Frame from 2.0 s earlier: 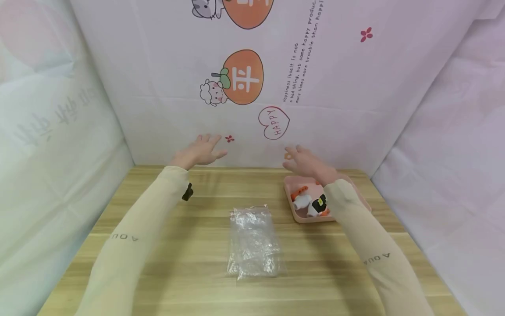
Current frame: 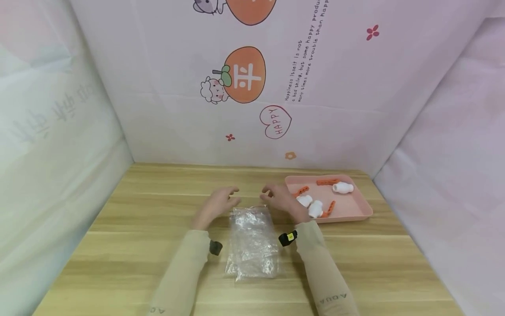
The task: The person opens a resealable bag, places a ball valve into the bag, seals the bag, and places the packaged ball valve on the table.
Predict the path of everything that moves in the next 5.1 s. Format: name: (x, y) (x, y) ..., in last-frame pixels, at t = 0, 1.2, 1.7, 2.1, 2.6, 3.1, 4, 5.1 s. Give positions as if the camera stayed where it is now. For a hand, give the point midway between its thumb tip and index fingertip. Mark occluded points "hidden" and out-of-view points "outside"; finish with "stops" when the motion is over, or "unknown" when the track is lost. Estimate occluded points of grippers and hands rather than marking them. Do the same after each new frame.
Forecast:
clear resealable plastic bag: (253, 242) (253, 242) (253, 232) (247, 211) (241, 196) (234, 183) (234, 169) (234, 166)
left hand: (245, 195) (257, 211) (256, 209) (252, 200) (252, 187) (251, 183) (256, 175) (260, 182)
right hand: (266, 195) (262, 208) (261, 200) (257, 191) (255, 185) (253, 185) (259, 180) (260, 179)

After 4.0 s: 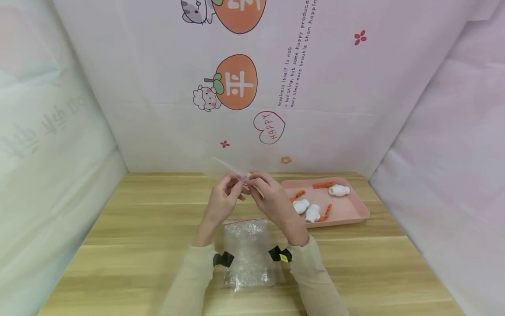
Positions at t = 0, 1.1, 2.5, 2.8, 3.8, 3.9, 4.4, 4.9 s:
clear resealable plastic bag: (227, 176) (226, 172) (251, 181) (252, 182) (256, 184) stops
left hand: (250, 181) (253, 188) (257, 201) (261, 205) stops
right hand: (252, 186) (253, 185) (260, 198) (265, 201) (267, 201) stops

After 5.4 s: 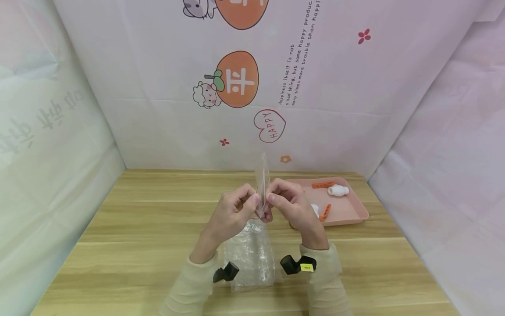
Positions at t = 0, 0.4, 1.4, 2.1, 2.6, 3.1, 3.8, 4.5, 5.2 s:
clear resealable plastic bag: (262, 184) (262, 184) (259, 184) (257, 187) (249, 184) (252, 182) (248, 170) (259, 184) (264, 183)
left hand: (264, 203) (263, 202) (261, 204) (250, 201) (237, 195) (247, 194) (237, 176) (260, 186) (264, 194)
right hand: (272, 200) (274, 199) (280, 196) (273, 197) (266, 194) (263, 196) (281, 185) (287, 181) (283, 187)

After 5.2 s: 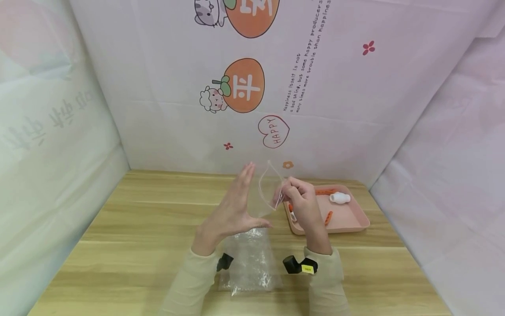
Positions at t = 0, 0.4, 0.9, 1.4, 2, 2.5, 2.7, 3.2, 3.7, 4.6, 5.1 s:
clear resealable plastic bag: (268, 187) (264, 191) (261, 194) (260, 196) (254, 190) stops
white ball valve with orange handle: (327, 219) (327, 219) (327, 219) (327, 219) (327, 219) (327, 219) (327, 219) (327, 219) (327, 219) (310, 222) (308, 220)
left hand: (268, 197) (266, 197) (266, 198) (265, 198) (258, 188) stops
right hand: (287, 191) (283, 199) (277, 202) (280, 199) (299, 189) (318, 191) (322, 193) (331, 201) (332, 207) (333, 214) (333, 209)

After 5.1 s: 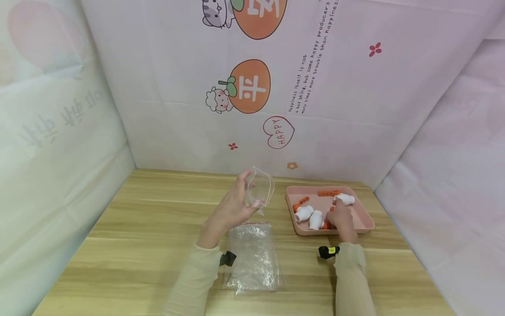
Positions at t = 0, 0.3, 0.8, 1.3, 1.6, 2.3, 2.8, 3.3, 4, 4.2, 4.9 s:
clear resealable plastic bag: (259, 190) (259, 190) (258, 190) (258, 188) (258, 189) (263, 193) (264, 194) (266, 197) (260, 203) stops
white ball valve with orange handle: (318, 220) (319, 219) (324, 214) (326, 200) (324, 198) (319, 191) (298, 183) (286, 179) (261, 188) (263, 189) (258, 195)
left hand: (263, 187) (263, 187) (262, 187) (262, 186) (261, 188) (265, 192) (268, 192) stops
right hand: (337, 210) (337, 205) (340, 196) (340, 184) (338, 179) (332, 164) (316, 155) (296, 152) (271, 165) (270, 167) (266, 174)

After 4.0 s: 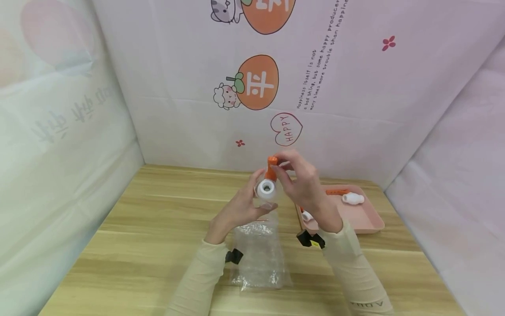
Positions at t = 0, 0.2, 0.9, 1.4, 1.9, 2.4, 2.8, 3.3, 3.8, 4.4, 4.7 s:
white ball valve with orange handle: (267, 185) (268, 186) (264, 191) (265, 194) (263, 197) (262, 195) (261, 195) (260, 196) (259, 213) (269, 212) (274, 211)
left hand: (277, 188) (277, 189) (278, 189) (279, 189) (281, 189) (280, 188) (280, 188) (279, 188) (273, 182) (255, 168) (261, 176)
right hand: (278, 163) (277, 165) (273, 171) (272, 173) (271, 178) (274, 190) (272, 194) (274, 191) (273, 186) (281, 174) (287, 173)

